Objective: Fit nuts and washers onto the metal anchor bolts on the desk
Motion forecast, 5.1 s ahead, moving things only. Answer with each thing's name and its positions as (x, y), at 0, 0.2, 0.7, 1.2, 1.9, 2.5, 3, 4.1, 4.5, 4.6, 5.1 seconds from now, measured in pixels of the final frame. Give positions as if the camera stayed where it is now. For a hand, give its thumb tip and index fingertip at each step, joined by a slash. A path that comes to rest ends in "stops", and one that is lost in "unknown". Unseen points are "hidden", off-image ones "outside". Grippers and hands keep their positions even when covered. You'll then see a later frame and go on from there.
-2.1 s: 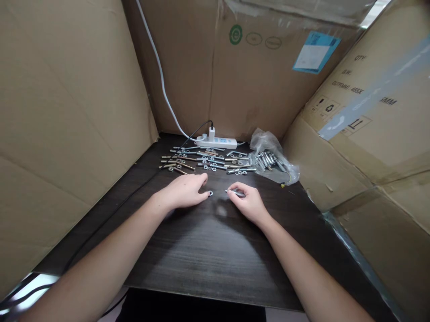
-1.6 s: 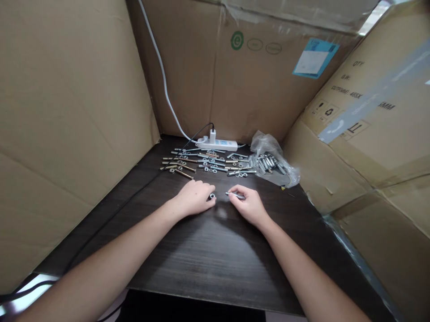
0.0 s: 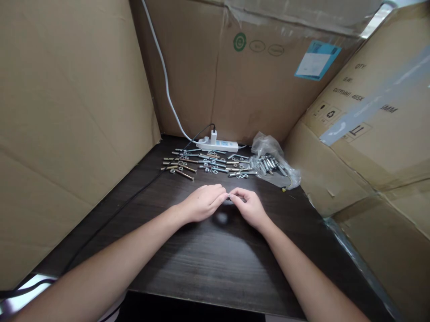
left hand: (227, 196)/(222, 203) (227, 197)/(220, 205) (228, 200)/(226, 202) (227, 204)/(226, 200) (227, 206)/(231, 194) (229, 199)/(222, 206) (228, 196)/(224, 201) (228, 203)/(228, 200) (229, 199)/(226, 203) stops

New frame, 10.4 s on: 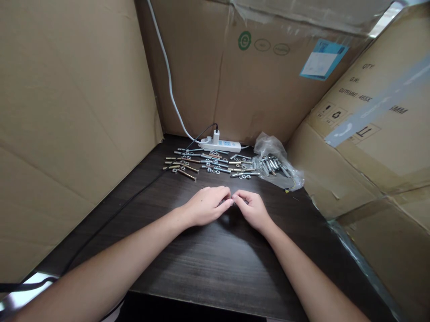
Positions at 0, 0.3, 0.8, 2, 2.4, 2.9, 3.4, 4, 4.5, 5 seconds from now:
silver sleeved anchor bolt: (239, 200) (239, 200) (238, 199) (229, 187) (281, 168) (275, 164) hidden hidden hidden hidden
long silver bolt: (250, 174) (250, 174) (250, 174) (250, 174) (250, 174) (250, 174) (250, 174) (250, 174) (235, 178) (229, 185)
silver expansion sleeve: (236, 175) (236, 175) (236, 175) (236, 175) (236, 175) (236, 175) (236, 175) (236, 175) (225, 178) (216, 185)
left hand: (233, 202)/(229, 204) (233, 204)/(227, 208) (233, 201)/(229, 203) (220, 193)/(221, 192) (219, 194)/(217, 198) (220, 196)/(224, 190) (219, 196)/(220, 198) (216, 191)/(217, 194) (212, 190)/(225, 175) (215, 185)/(217, 185)
right hand: (234, 197)/(234, 207) (234, 197)/(234, 207) (234, 197)/(235, 207) (235, 188)/(229, 186) (276, 170)/(275, 167) (272, 163)/(273, 163) (256, 174)/(252, 170) (249, 176)/(246, 175) (240, 180)/(236, 179) (241, 189)/(237, 189)

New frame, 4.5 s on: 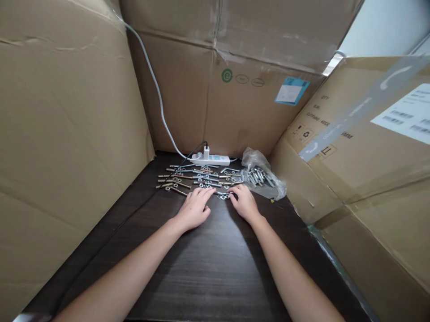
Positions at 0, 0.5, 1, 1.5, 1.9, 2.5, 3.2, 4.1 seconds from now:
long silver bolt: (226, 193) (222, 200) (222, 201) (224, 202) (227, 203) (230, 204) stops
silver expansion sleeve: (217, 192) (210, 200) (213, 200) (215, 200) (220, 200) (229, 203) stops
silver flat washer: (227, 197) (227, 197) (227, 197) (227, 197) (227, 197) (227, 197) (224, 210) (226, 210)
left hand: (205, 207)/(217, 191) (209, 201)/(211, 201) (215, 203)/(217, 201) (218, 203)/(218, 201) (217, 202)/(217, 202) (215, 208)/(221, 204) (218, 212)/(219, 209) (221, 208)/(224, 208)
right hand: (231, 194)/(228, 194) (232, 204)/(229, 203) (229, 203)/(225, 202) (227, 204)/(223, 202) (229, 205)/(226, 202) (229, 207)/(226, 202) (227, 210)/(223, 205) (227, 210)/(224, 209)

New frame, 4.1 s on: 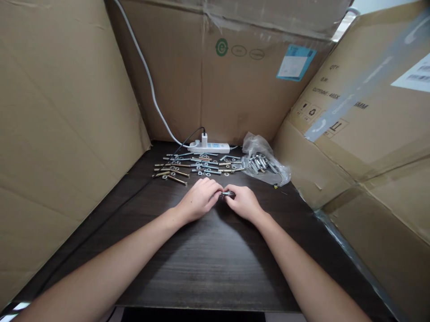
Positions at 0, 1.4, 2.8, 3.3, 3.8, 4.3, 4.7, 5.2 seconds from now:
silver spring washer: (219, 191) (219, 191) (220, 192) (220, 192) (222, 192) (228, 189) (222, 194) (226, 189)
silver hex nut: (218, 192) (218, 192) (218, 192) (218, 192) (218, 192) (218, 192) (218, 192) (223, 202)
left hand: (220, 194)/(223, 195) (214, 195)/(217, 192) (219, 194)/(218, 195) (219, 196)/(220, 195) (217, 199)/(221, 196) (215, 198)/(218, 196) (219, 204)/(218, 197) (221, 205)/(221, 201)

